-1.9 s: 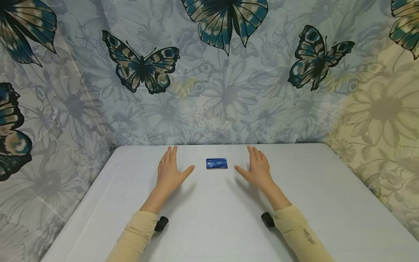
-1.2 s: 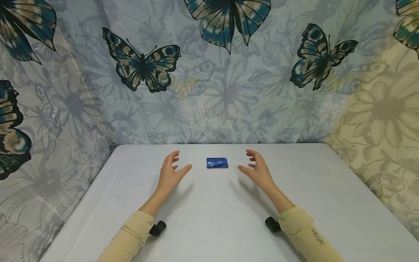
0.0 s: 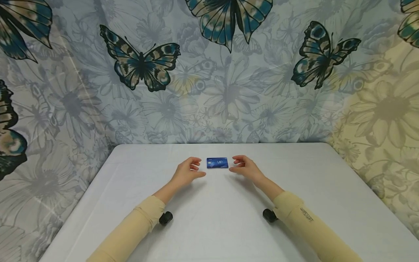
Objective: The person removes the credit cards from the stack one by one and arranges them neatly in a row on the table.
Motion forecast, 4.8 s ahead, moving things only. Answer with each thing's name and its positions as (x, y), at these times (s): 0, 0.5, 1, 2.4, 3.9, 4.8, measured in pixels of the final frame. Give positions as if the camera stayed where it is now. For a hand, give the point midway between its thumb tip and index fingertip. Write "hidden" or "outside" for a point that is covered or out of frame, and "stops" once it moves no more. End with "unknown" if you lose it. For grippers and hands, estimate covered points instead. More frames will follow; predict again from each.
blue VIP credit card: (217, 163) (217, 163) (218, 163) (218, 162) (199, 173) (172, 186)
left hand: (208, 167) (212, 164) (214, 163) (217, 162) (197, 174) (169, 187)
right hand: (238, 163) (234, 163) (233, 162) (232, 162) (216, 173) (189, 188)

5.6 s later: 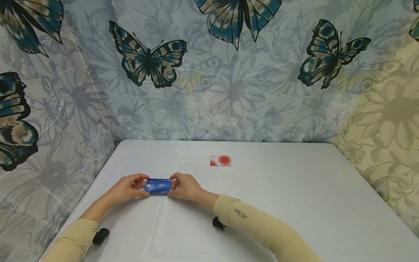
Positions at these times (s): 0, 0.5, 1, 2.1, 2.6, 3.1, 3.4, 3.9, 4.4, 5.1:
left hand: (154, 187) (149, 187) (149, 187) (167, 186) (190, 194) (212, 202) (218, 208) (222, 215) (224, 218) (223, 196)
right hand: (174, 188) (169, 190) (169, 189) (181, 189) (203, 193) (226, 200) (230, 206) (237, 212) (239, 213) (238, 196)

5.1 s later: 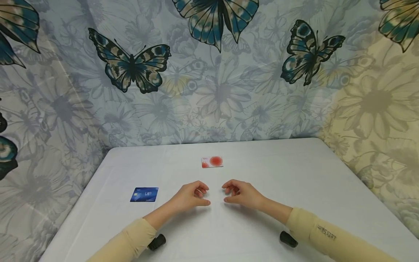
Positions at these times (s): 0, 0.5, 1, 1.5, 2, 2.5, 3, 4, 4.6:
white credit card with red circles: (212, 162) (212, 162) (212, 162) (212, 162) (212, 162) (212, 161) (212, 161) (211, 165) (210, 175)
left hand: (215, 197) (213, 179) (210, 170) (209, 165) (209, 164) (210, 164) (210, 163) (209, 166) (207, 176)
right hand: (229, 195) (227, 179) (228, 169) (229, 163) (226, 162) (226, 162) (226, 161) (227, 166) (225, 176)

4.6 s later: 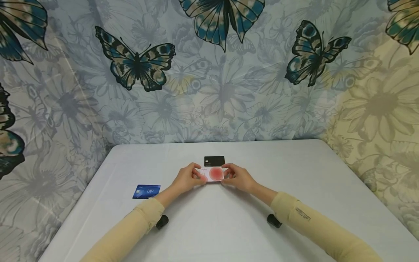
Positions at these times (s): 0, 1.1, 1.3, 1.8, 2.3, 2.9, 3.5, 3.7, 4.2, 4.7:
white credit card with red circles: (212, 174) (205, 191) (202, 193) (193, 193) (183, 194) (175, 192) (173, 190) stops
left hand: (209, 175) (201, 193) (198, 195) (189, 197) (180, 197) (171, 194) (168, 193) stops
right hand: (228, 175) (222, 193) (219, 194) (210, 195) (201, 195) (192, 194) (189, 193) stops

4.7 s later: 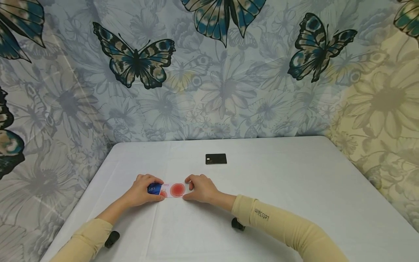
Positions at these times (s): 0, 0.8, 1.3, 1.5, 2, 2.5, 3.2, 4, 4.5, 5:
left hand: (169, 192) (188, 194) (197, 194) (201, 194) (211, 194) (216, 191) (217, 174) (212, 162) stops
right hand: (190, 191) (201, 193) (211, 190) (215, 190) (224, 192) (232, 190) (234, 175) (232, 161) stops

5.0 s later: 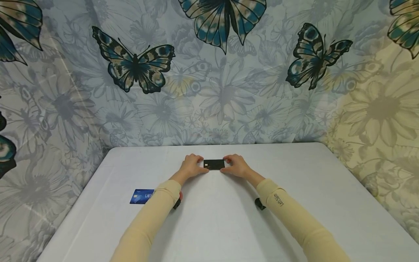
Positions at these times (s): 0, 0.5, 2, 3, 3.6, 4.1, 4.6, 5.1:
black credit card: (214, 164) (214, 164) (215, 166) (212, 178) (211, 184) (208, 189) (205, 193) (200, 195)
left hand: (211, 165) (212, 165) (212, 166) (210, 177) (208, 184) (205, 189) (202, 194) (196, 197)
right hand: (228, 165) (228, 164) (229, 166) (228, 177) (227, 184) (224, 189) (221, 193) (215, 195)

